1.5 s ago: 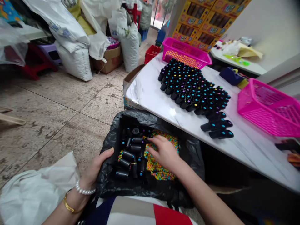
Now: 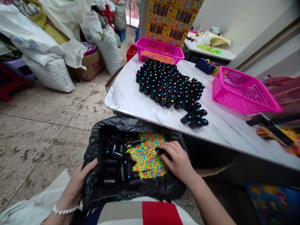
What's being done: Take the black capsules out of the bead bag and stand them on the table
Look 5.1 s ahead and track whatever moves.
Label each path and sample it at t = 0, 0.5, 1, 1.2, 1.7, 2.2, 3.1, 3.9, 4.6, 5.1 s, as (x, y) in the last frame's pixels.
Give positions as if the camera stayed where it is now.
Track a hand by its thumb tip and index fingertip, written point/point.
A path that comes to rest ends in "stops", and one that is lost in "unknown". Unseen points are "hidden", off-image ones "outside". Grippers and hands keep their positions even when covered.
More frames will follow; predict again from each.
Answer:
black capsule with purple dot: (159, 151) (165, 146) (154, 159) (158, 151) (160, 142) (154, 145) (176, 145) (209, 125) (208, 126) (207, 120)
bunch of black capsules: (195, 118) (195, 118) (195, 118) (195, 118) (195, 118) (195, 118) (195, 118) (198, 118) (205, 119) (207, 112)
right hand: (164, 153)/(158, 149) (165, 150)/(163, 141) (156, 161)/(149, 157) (162, 155)/(159, 149) (165, 145)/(161, 138) (157, 147)/(153, 145) (177, 148)/(176, 140) (202, 127)/(209, 114) (194, 128)/(217, 120) (197, 118)/(216, 110)

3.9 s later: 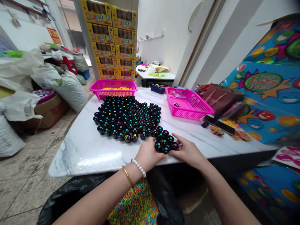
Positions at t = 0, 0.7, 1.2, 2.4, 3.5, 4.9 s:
bin lined with black bag: (115, 203) (115, 203) (115, 203) (115, 203) outside hidden
black capsule with purple dot: (174, 146) (175, 147) (173, 139) hidden hidden hidden
bunch of black capsules: (164, 144) (169, 142) (168, 134) (164, 129) stops
black capsule with blue dot: hidden hidden hidden hidden outside (152, 145)
left hand: (166, 157)/(158, 141) (163, 148)/(161, 146) (165, 144)/(162, 145) outside outside unknown
right hand: (170, 151)/(171, 134) (165, 154)/(179, 137) (164, 141)/(175, 127) (181, 152)/(181, 146) outside (152, 152)/(155, 140)

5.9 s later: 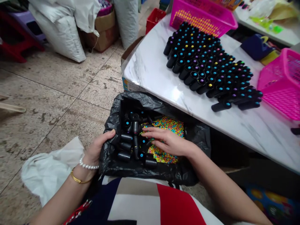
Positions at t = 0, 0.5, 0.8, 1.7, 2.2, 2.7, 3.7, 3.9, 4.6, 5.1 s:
bin lined with black bag: (156, 139) (154, 138) (154, 138) (145, 139) (154, 140) (153, 140) (153, 139) (153, 140) (147, 141) (146, 142)
black capsule with blue dot: (144, 135) (163, 137) (159, 151) (233, 119) (230, 111) stops
black capsule with blue dot: hidden hidden hidden hidden hidden (149, 136) (162, 137) (157, 147) (183, 140) (244, 110)
left hand: (116, 132)/(123, 131) (118, 132)/(123, 134) (119, 131)/(125, 132) (118, 131)/(120, 132) (119, 132)/(126, 131) (116, 132)/(123, 131) (117, 132)/(122, 134) (117, 132)/(123, 133) (117, 134)/(122, 130) (121, 136)/(120, 131)
right hand: (151, 141)/(140, 137) (164, 141)/(157, 134) (162, 154)/(154, 148) (226, 124)/(231, 117) (184, 138)/(181, 129) (154, 146)/(153, 139) (165, 141)/(158, 134) (161, 148)/(154, 143) (181, 145)/(183, 135) (241, 117)/(254, 108)

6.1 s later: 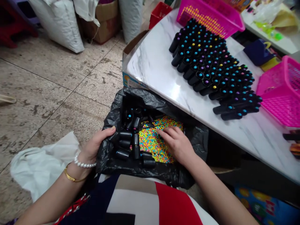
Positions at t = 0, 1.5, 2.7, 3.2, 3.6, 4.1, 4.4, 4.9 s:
bin lined with black bag: (153, 139) (153, 140) (153, 139) (147, 140) (151, 140) (156, 140) stops
black capsule with blue dot: (161, 135) (240, 120) stops
black capsule with pink dot: hidden hidden (163, 150) (215, 143) (252, 123) stops
black capsule with blue dot: (149, 163) (149, 163) (149, 163) (149, 163) (149, 163) (149, 163) (157, 161) (162, 150)
left hand: (117, 130)/(124, 130) (118, 130)/(125, 130) (117, 130)/(123, 131) (118, 130)/(121, 125) unknown
right hand: (165, 140)/(155, 133) (198, 137)/(199, 129) (165, 153)/(161, 144) (210, 147)/(213, 138) (250, 126)/(256, 122) (161, 165)/(155, 152) (160, 164)/(154, 158) (164, 145)/(163, 137)

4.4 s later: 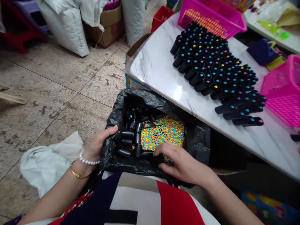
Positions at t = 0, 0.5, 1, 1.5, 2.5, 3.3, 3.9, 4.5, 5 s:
black capsule with blue dot: (158, 159) (164, 149) (163, 140) (167, 147) (183, 142) (262, 119) stops
black capsule with blue dot: hidden (138, 138) (138, 138) (138, 138) (138, 138) (138, 138) (140, 140) (162, 143) (158, 139)
right hand: (162, 162)/(156, 156) (166, 144)/(165, 137) (164, 145)/(157, 139) (169, 152)/(165, 141) (187, 146)/(185, 137) (267, 128)/(268, 124) (144, 140)/(140, 137) (168, 143)/(165, 135) (161, 143)/(153, 138)

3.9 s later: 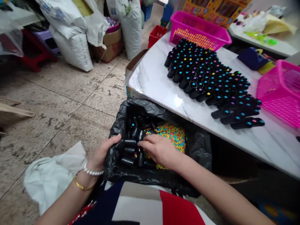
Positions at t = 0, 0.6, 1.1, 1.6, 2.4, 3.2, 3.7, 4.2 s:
bin lined with black bag: (158, 147) (154, 143) (156, 144) (154, 144) (156, 145) (149, 146) (154, 147) (157, 146)
black capsule with blue dot: (140, 148) (163, 151) (159, 146) (165, 149) (155, 152) (202, 146) (171, 148) (168, 161)
left hand: (122, 137)/(130, 137) (120, 137)/(126, 136) (122, 138)/(127, 139) (122, 136)/(127, 137) (126, 135)/(131, 134) (122, 134)/(121, 133) (125, 136)/(127, 132) (122, 135)/(128, 131)
right hand: (144, 148)/(140, 145) (168, 150)/(165, 142) (161, 150)/(153, 145) (167, 153)/(164, 144) (160, 153)/(154, 148) (205, 152)/(209, 144) (181, 150)/(174, 144) (173, 162)/(169, 156)

